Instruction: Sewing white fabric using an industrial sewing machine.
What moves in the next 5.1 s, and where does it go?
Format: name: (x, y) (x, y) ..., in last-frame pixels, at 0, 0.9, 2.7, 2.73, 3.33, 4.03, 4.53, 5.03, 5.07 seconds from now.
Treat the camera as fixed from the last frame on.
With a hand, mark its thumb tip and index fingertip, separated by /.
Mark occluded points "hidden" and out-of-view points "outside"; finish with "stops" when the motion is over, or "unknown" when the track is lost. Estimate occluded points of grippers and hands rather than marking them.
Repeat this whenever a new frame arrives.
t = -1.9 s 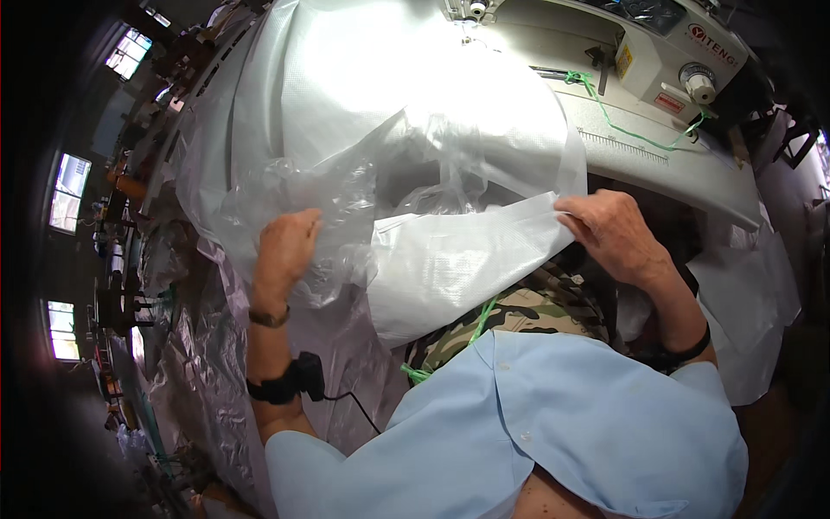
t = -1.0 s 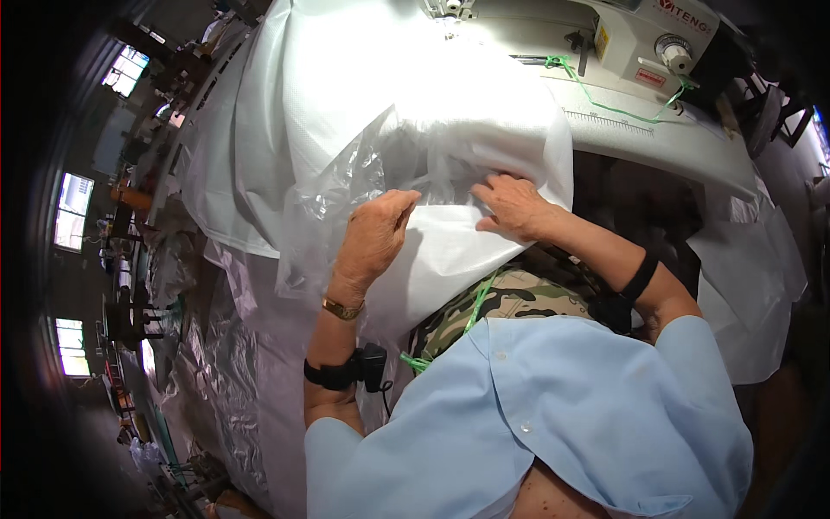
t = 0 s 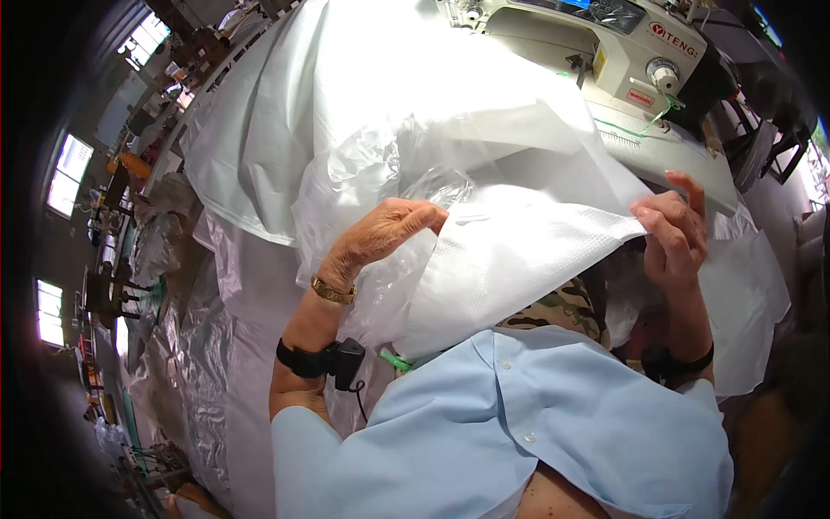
white woven fabric: (421, 136) (439, 144) (400, 129) (400, 129) (401, 105) (380, 77) (321, 47) (339, 72) (339, 72)
clear plastic liner: (357, 208) (349, 179) (349, 179) (349, 179) (363, 187) (351, 199) (304, 158) (318, 148) (317, 150)
left hand: (432, 214)/(443, 223) (484, 215)/(490, 214) (339, 261)/(346, 252) (374, 259)/(382, 248) (456, 246)/(456, 230) (391, 195)/(383, 182) (376, 205)/(373, 197) (358, 248)/(358, 245) (356, 250)/(357, 248)
right hand: (637, 211)/(639, 211) (638, 197)/(636, 194) (630, 155)/(631, 149) (619, 145)/(618, 138) (348, 186)/(349, 191) (413, 110)/(420, 106) (388, 128)/(382, 114) (363, 116)/(360, 103) (361, 118)/(359, 106)

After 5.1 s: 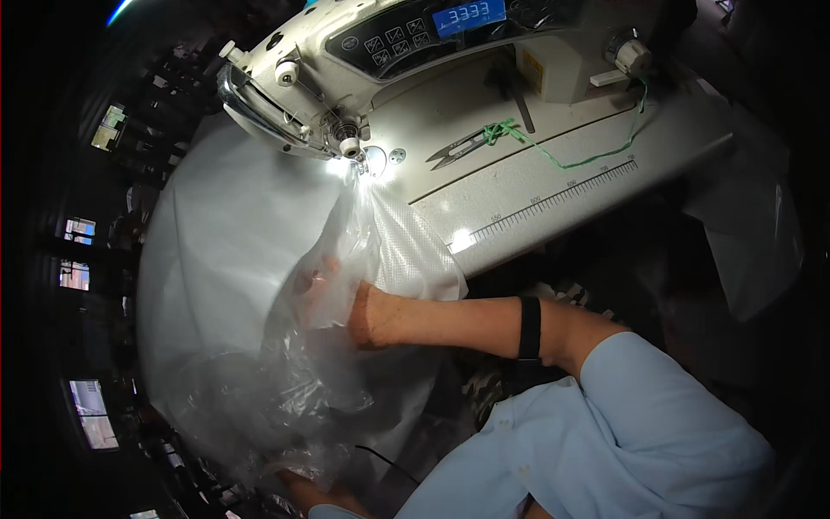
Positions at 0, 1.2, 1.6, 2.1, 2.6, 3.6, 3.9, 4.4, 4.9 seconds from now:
white woven fabric: (259, 266) (288, 307) (292, 290) (374, 392) (353, 354) (366, 330) (366, 330) (366, 330) (340, 320)
clear plastic liner: (305, 350) (344, 424) (376, 413) (361, 427) (397, 402) (384, 396) (379, 396) (377, 390) (379, 389)
left hand: (401, 385)/(398, 379) (463, 488)/(466, 484) (475, 498)/(480, 491) (425, 440)/(421, 424) (438, 498)/(431, 499) (468, 386)/(449, 360) (461, 391)/(453, 373) (443, 398)/(452, 392) (485, 391)/(484, 393)
right hand: (324, 317)/(311, 306) (426, 356)/(426, 356) (444, 279)/(453, 267) (534, 355)/(532, 378) (488, 350)/(477, 345) (513, 453)/(499, 448) (477, 383)/(477, 375) (491, 383)/(500, 376) (521, 306)/(524, 301)

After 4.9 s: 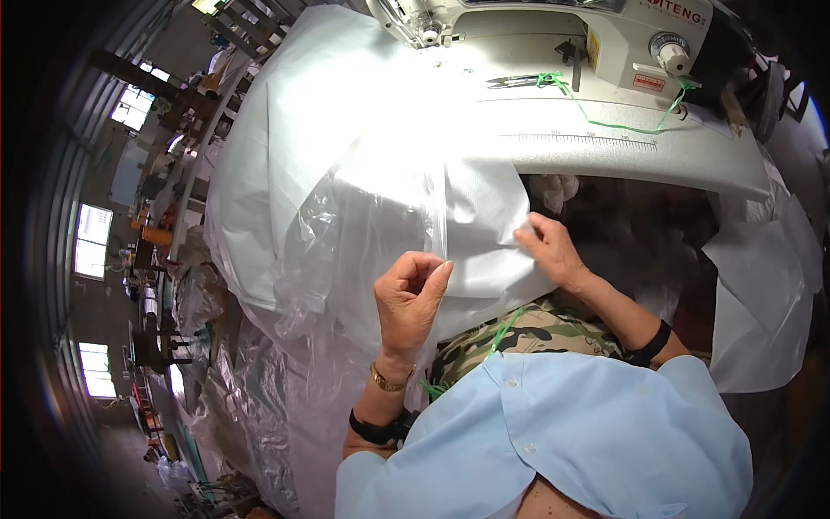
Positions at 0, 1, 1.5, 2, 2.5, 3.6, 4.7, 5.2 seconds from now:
white woven fabric: (363, 162) (338, 184) (327, 160) (298, 184) (296, 195) (312, 200) (326, 129) (337, 118)
clear plastic liner: (363, 234) (344, 250) (293, 226) (349, 233) (359, 240) (365, 240) (385, 192) (372, 167)
left hand: (447, 265)/(445, 267) (415, 282)/(413, 286) (386, 273)/(384, 278) (421, 293)/(420, 300) (430, 299)/(426, 297) (432, 309)/(421, 276) (439, 280)/(443, 258) (422, 175)/(426, 163)
right hand: (516, 234)/(522, 236) (457, 332)/(439, 312) (339, 294)/(339, 285) (448, 183)/(437, 168) (443, 113)/(434, 108) (439, 98)/(432, 99) (435, 130)/(440, 95) (427, 149)/(428, 101)

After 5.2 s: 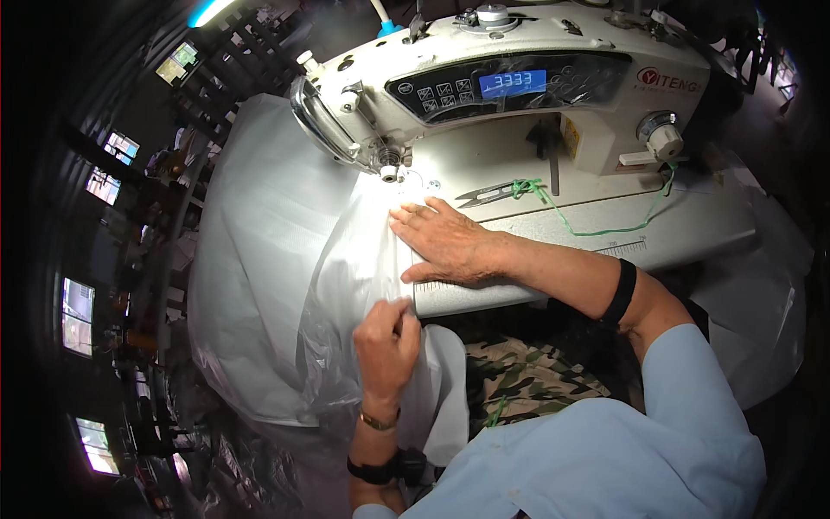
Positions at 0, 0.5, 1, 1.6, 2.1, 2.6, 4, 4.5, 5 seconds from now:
white woven fabric: (305, 259) (321, 289) (330, 312) (318, 329) (328, 322) (334, 341) (344, 370) (326, 371) (339, 341)
clear plastic liner: (350, 298) (362, 304) (351, 340) (355, 356) (359, 365) (367, 388) (377, 400) (375, 385) (346, 354)
left hand: (406, 315)/(408, 302) (408, 334)/(385, 309) (391, 359)/(359, 346) (428, 393)/(417, 382) (439, 425)/(439, 403) (431, 452)/(430, 451) (418, 450)/(423, 448) (446, 453)/(448, 449) (374, 452)/(374, 447)
right hand: (405, 282)/(397, 221) (408, 225)/(401, 201) (497, 334)/(505, 299) (485, 383)/(486, 386) (481, 400)/(486, 398) (511, 432)/(525, 417) (474, 472)/(491, 466) (478, 490)/(493, 482) (445, 390)/(452, 378)

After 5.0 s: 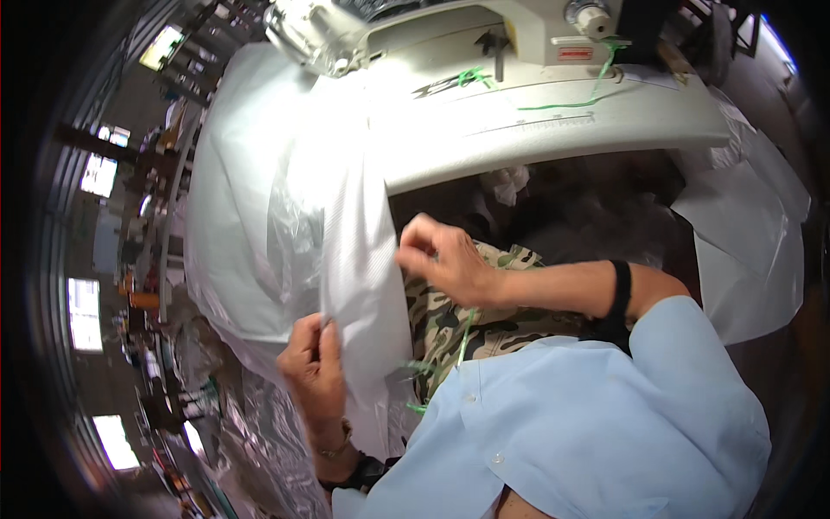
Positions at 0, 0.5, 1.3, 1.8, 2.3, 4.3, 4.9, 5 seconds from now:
white woven fabric: (298, 208) (275, 209) (264, 245) (271, 204) (264, 184) (276, 170) (271, 169) (270, 174)
clear plastic liner: (305, 221) (299, 269) (307, 287) (315, 247) (313, 215) (296, 188) (291, 187) (290, 185)
left hand: (328, 326)/(330, 321) (389, 326)/(391, 320) (421, 333)/(409, 306) (418, 329)/(415, 299) (385, 284)/(390, 260) (254, 261)/(259, 260) (256, 229)/(255, 231) (256, 231)/(254, 232)
right hand: (399, 259)/(410, 253) (356, 322)/(354, 310) (390, 143)/(387, 135) (379, 130)/(377, 117) (373, 155)/(363, 123) (391, 198)/(401, 215) stops

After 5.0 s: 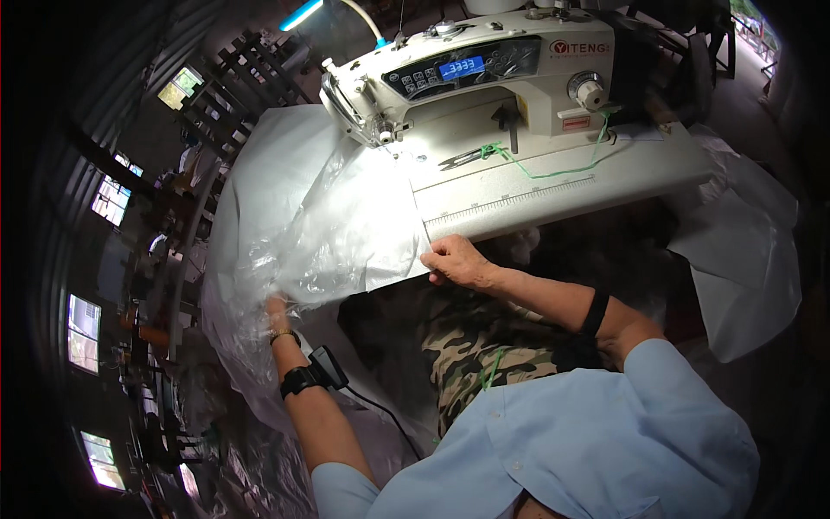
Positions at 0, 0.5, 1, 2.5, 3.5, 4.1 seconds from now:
white woven fabric: (305, 227) (314, 224) (342, 212) (327, 232) stops
clear plastic liner: (324, 240) (319, 244) (331, 236) (292, 295) stops
left hand: (283, 281)/(279, 282) (286, 282)/(281, 281) (356, 306)/(359, 310) (335, 364)/(361, 342) (354, 358)/(372, 347) (361, 361)/(378, 352)
right hand: (422, 255)/(432, 271) (423, 251)/(430, 265) (435, 244)/(444, 258) (558, 185)/(557, 177) (552, 145)/(560, 137) (554, 146)/(560, 140)

